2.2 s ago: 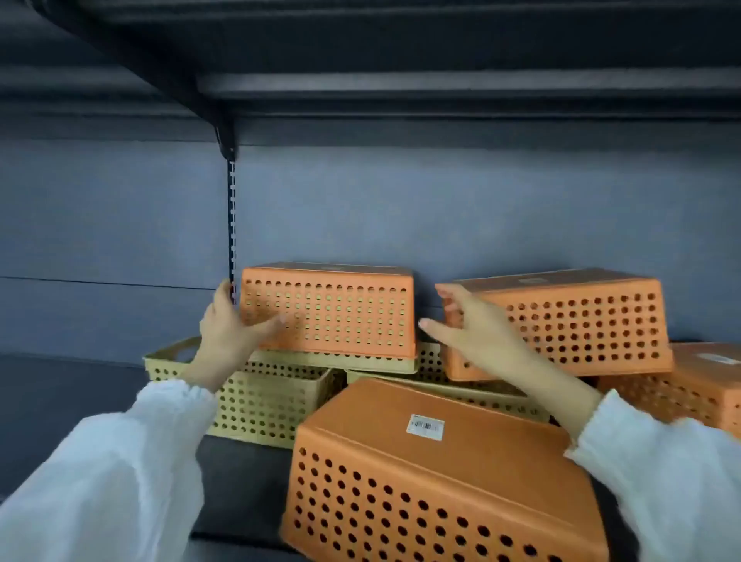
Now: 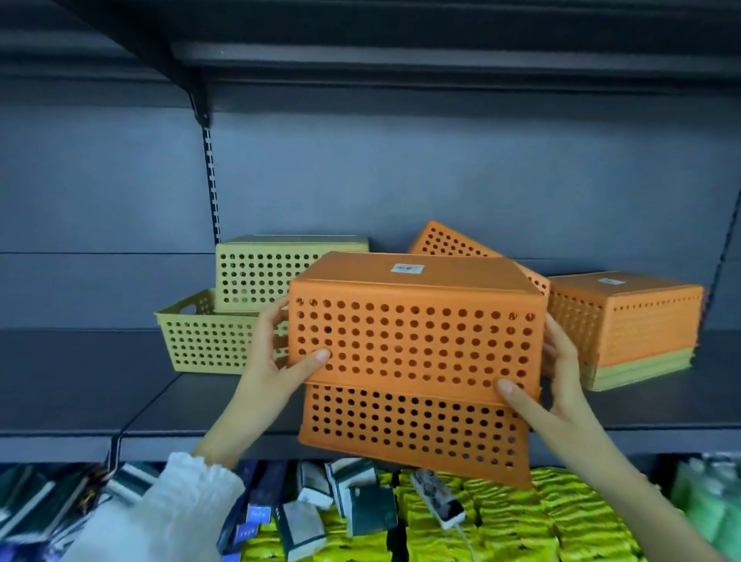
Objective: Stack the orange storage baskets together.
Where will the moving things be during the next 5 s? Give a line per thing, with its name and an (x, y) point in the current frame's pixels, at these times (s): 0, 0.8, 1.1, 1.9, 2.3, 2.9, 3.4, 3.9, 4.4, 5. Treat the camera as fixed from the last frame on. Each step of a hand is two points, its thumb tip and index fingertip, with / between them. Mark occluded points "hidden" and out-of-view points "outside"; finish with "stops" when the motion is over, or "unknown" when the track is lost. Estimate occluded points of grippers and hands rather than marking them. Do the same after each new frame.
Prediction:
orange perforated basket: (417, 328) (408, 373) (412, 356) (399, 376) (407, 384) (420, 397) (505, 388) stops
orange perforated basket: (417, 423) (409, 400) (410, 384) (399, 367) (408, 361) (421, 352) (509, 350) stops
orange perforated basket: (475, 255) (475, 255) (475, 255) (475, 255) (475, 255) (475, 255) (474, 262) (482, 199) (437, 205) (454, 199)
left hand: (329, 351)/(297, 292) (330, 391)/(310, 357) (320, 369)/(297, 347) unknown
right hand: (508, 386)/(547, 311) (496, 429)/(513, 371) (514, 400)/(523, 357) (541, 312)/(503, 304) unknown

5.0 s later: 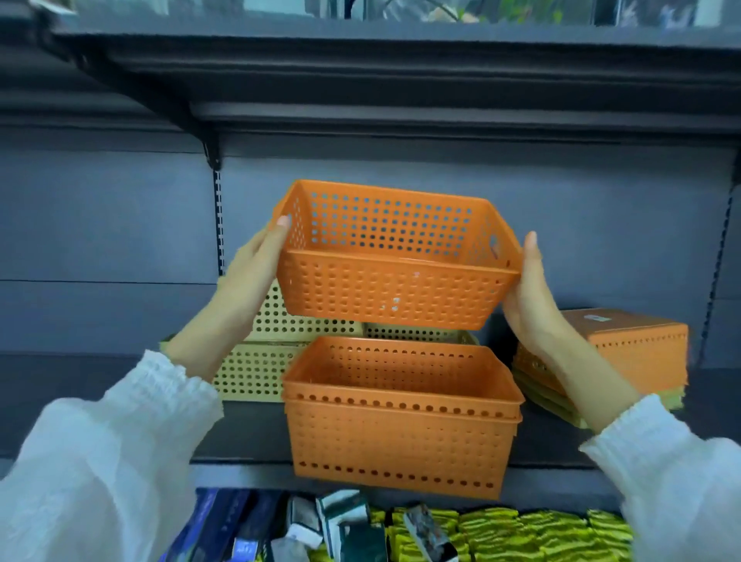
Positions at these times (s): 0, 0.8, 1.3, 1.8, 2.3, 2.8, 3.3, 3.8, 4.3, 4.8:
orange perforated basket: (396, 257) (432, 368) (563, 353) (646, 357) stops
orange perforated basket: (614, 353) (614, 353) (614, 353) (613, 349) (618, 336) (589, 247) (525, 271) (482, 253) (484, 256) (467, 309)
left hand: (283, 214)/(299, 220) (331, 343)/(328, 336) (422, 343)/(400, 341) (414, 341)/(410, 340) (438, 333)/(425, 331) (546, 315)/(550, 234) (536, 320)/(551, 234) (532, 269)/(476, 212) (424, 218)/(458, 244) (393, 265)/(398, 264)
right hand: (521, 231)/(467, 234) (534, 344)/(529, 322) (618, 337)/(596, 332) (574, 355)/(587, 321) (599, 328)/(609, 303) (616, 242)/(625, 209) (608, 267)/(594, 218) (577, 266)/(573, 268) (642, 229)/(592, 228) (609, 266)/(592, 275)

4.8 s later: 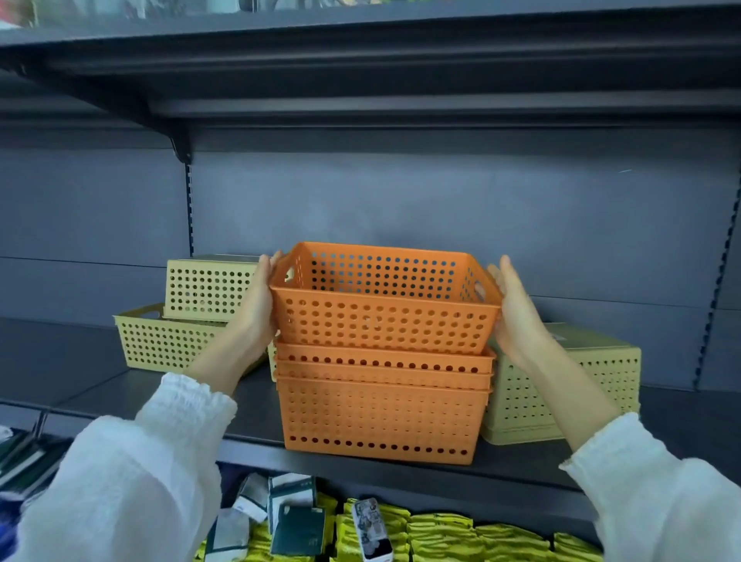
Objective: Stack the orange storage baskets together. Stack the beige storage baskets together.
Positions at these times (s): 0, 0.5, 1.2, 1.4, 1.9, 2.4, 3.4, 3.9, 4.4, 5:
orange perforated basket: (386, 301) (381, 334) (417, 334) (443, 333) stops
beige perforated basket: (214, 290) (214, 290) (214, 290) (214, 290) (214, 290) (222, 287) (170, 276) (177, 308) (175, 308) (158, 307)
beige perforated basket: (174, 342) (174, 342) (174, 342) (174, 342) (174, 342) (174, 342) (174, 342) (165, 337) (160, 339) (141, 340)
beige perforated basket: (299, 347) (299, 347) (299, 347) (299, 347) (299, 347) (299, 347) (299, 347) (299, 347) (295, 337) (262, 306)
left hand: (260, 250)/(287, 251) (292, 298)/(315, 323) (325, 305)/(319, 297) (269, 319)/(269, 298) (146, 324)/(161, 292) (167, 308)/(167, 269) (118, 244)/(138, 240) (135, 283)/(153, 283) (128, 298)/(139, 290) (113, 299)/(125, 291)
right hand: (497, 259)/(475, 268) (482, 301)/(456, 319) (488, 308)/(474, 309) (392, 312)/(387, 302) (193, 334)/(202, 293) (253, 326)/(289, 273) (246, 244)/(235, 242) (235, 281)/(269, 278) (256, 318)/(284, 315) (248, 263)/(255, 264)

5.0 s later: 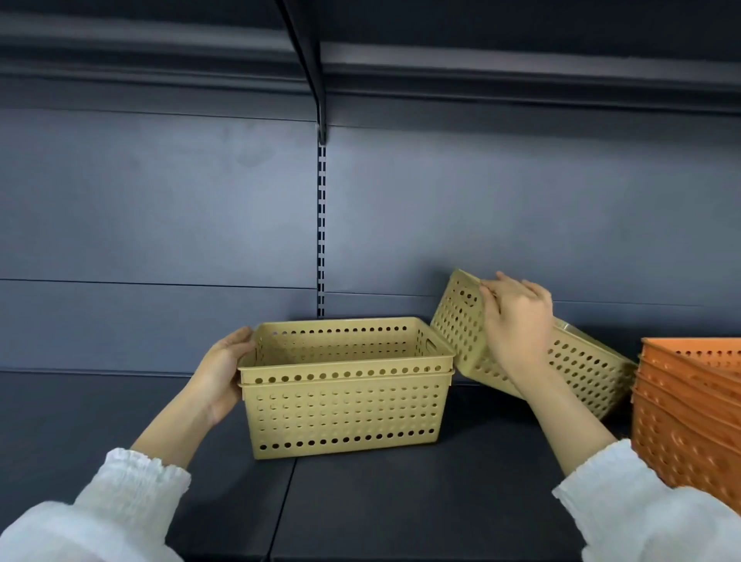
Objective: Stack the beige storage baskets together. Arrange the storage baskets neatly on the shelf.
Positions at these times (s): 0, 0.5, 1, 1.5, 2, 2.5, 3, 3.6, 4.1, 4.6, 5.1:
orange perforated basket: (697, 452) (697, 452) (697, 452) (697, 452) (697, 452) (697, 452) (697, 452) (697, 452) (697, 452) (734, 456) outside
orange perforated basket: (697, 411) (697, 411) (697, 411) (697, 411) (697, 411) (697, 411) (697, 411) (697, 411) (697, 411) (716, 408) (701, 394)
orange perforated basket: (698, 386) (698, 386) (698, 386) (698, 386) (698, 386) (698, 386) (698, 386) (698, 386) (698, 386) (727, 389) (740, 378)
orange perforated basket: (700, 357) (700, 357) (700, 357) (700, 357) (700, 357) (700, 357) (700, 357) (700, 357) (700, 357) (711, 353) (732, 349)
beige perforated basket: (345, 353) (337, 361) (343, 375) (343, 375) (343, 375) (366, 380) (451, 396) (441, 376) stops
beige perforated basket: (345, 409) (340, 412) (332, 418) (332, 418) (332, 418) (363, 424) (454, 446) (447, 425) stops
beige perforated basket: (533, 348) (422, 298) (330, 308) (346, 305) (354, 324) (369, 347) (442, 357) (434, 347) stops
left hand: (256, 344)/(255, 328) (249, 336)/(255, 331) (200, 298)/(233, 291) (241, 264)/(265, 266) (236, 303)/(272, 332) (264, 340)/(267, 370) (354, 353)/(382, 364) (607, 491)/(561, 440) outside outside/(693, 411) (716, 471)/(712, 489)
right hand: (490, 287)/(486, 286) (347, 251)/(346, 264) (207, 283)/(236, 272) (408, 262)/(456, 259) (414, 306)/(448, 297) (435, 352)/(461, 352) (541, 371)/(563, 359) (681, 519)/(644, 464) outside outside outside

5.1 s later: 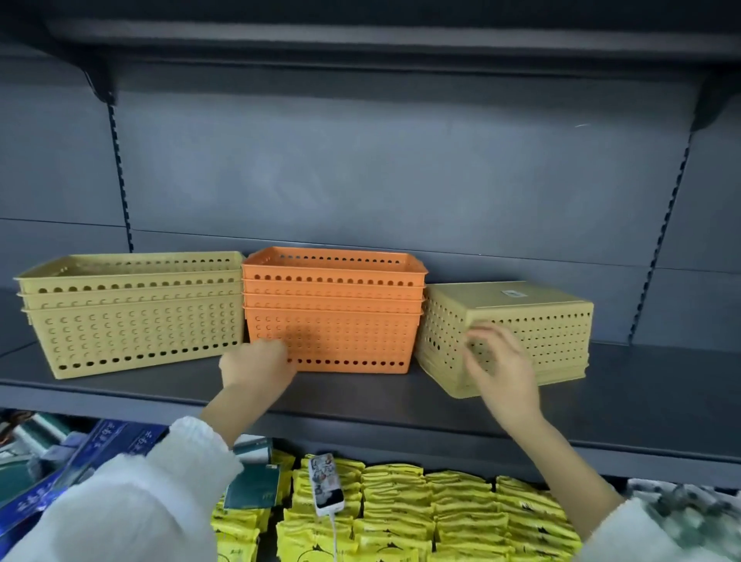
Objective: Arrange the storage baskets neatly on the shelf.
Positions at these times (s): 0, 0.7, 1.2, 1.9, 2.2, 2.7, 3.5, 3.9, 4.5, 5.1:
nested pair of beige baskets: (507, 336) (515, 336) (526, 340) (552, 355) (552, 347) (555, 366) (591, 321) (486, 241) (111, 207) (79, 218)
left hand: (283, 353)/(276, 365) (483, 358)/(443, 292) (461, 333)/(437, 310) (472, 312)/(438, 274) (461, 280)/(431, 248) (446, 307)/(441, 282) (458, 252)/(463, 243) (355, 170)/(343, 158) outside/(11, 135) outside/(44, 174)
right hand: (463, 350)/(464, 332) (543, 337)/(594, 315) (632, 332)/(605, 334) (696, 323)/(658, 308) (681, 316)/(629, 329) (724, 340)/(687, 306) outside (679, 181)/(640, 149) (222, 151)/(240, 133) (179, 151)/(192, 151)

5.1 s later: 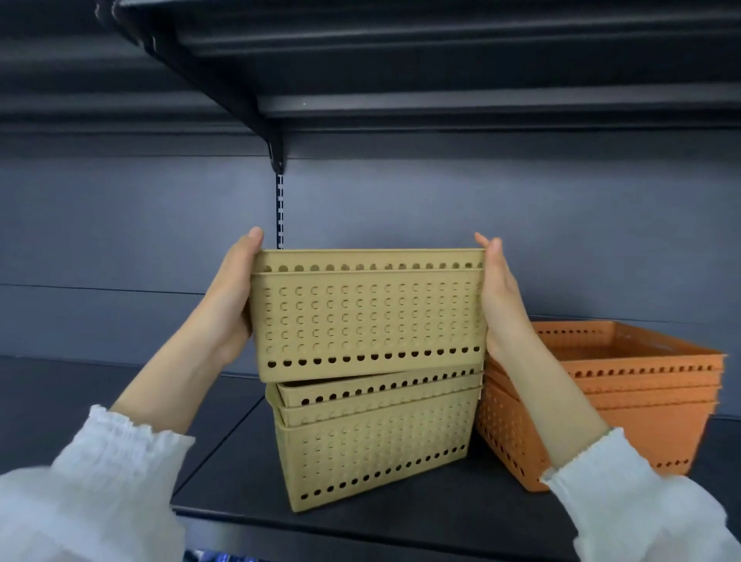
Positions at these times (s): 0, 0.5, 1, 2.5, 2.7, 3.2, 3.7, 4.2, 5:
beige perforated basket: (376, 406) (376, 406) (349, 387) (245, 349) (105, 351) outside outside outside outside
beige perforated basket: (376, 448) (376, 448) (347, 429) (247, 402) (112, 409) outside outside outside outside
beige perforated basket: (376, 387) (376, 387) (347, 368) (224, 333) (56, 331) outside outside outside outside
nested pair of beige baskets: (368, 313) (349, 321) (345, 335) (204, 293) (19, 293) outside outside outside outside
left hand: (264, 230)/(296, 258) (258, 271)/(264, 275) (253, 314)/(261, 301) (63, 377)/(77, 348) outside outside outside outside outside
right hand: (493, 231)/(467, 227) (450, 272)/(428, 266) (442, 317)/(425, 307) (305, 343)/(338, 303) (137, 343)/(193, 303) outside outside outside outside

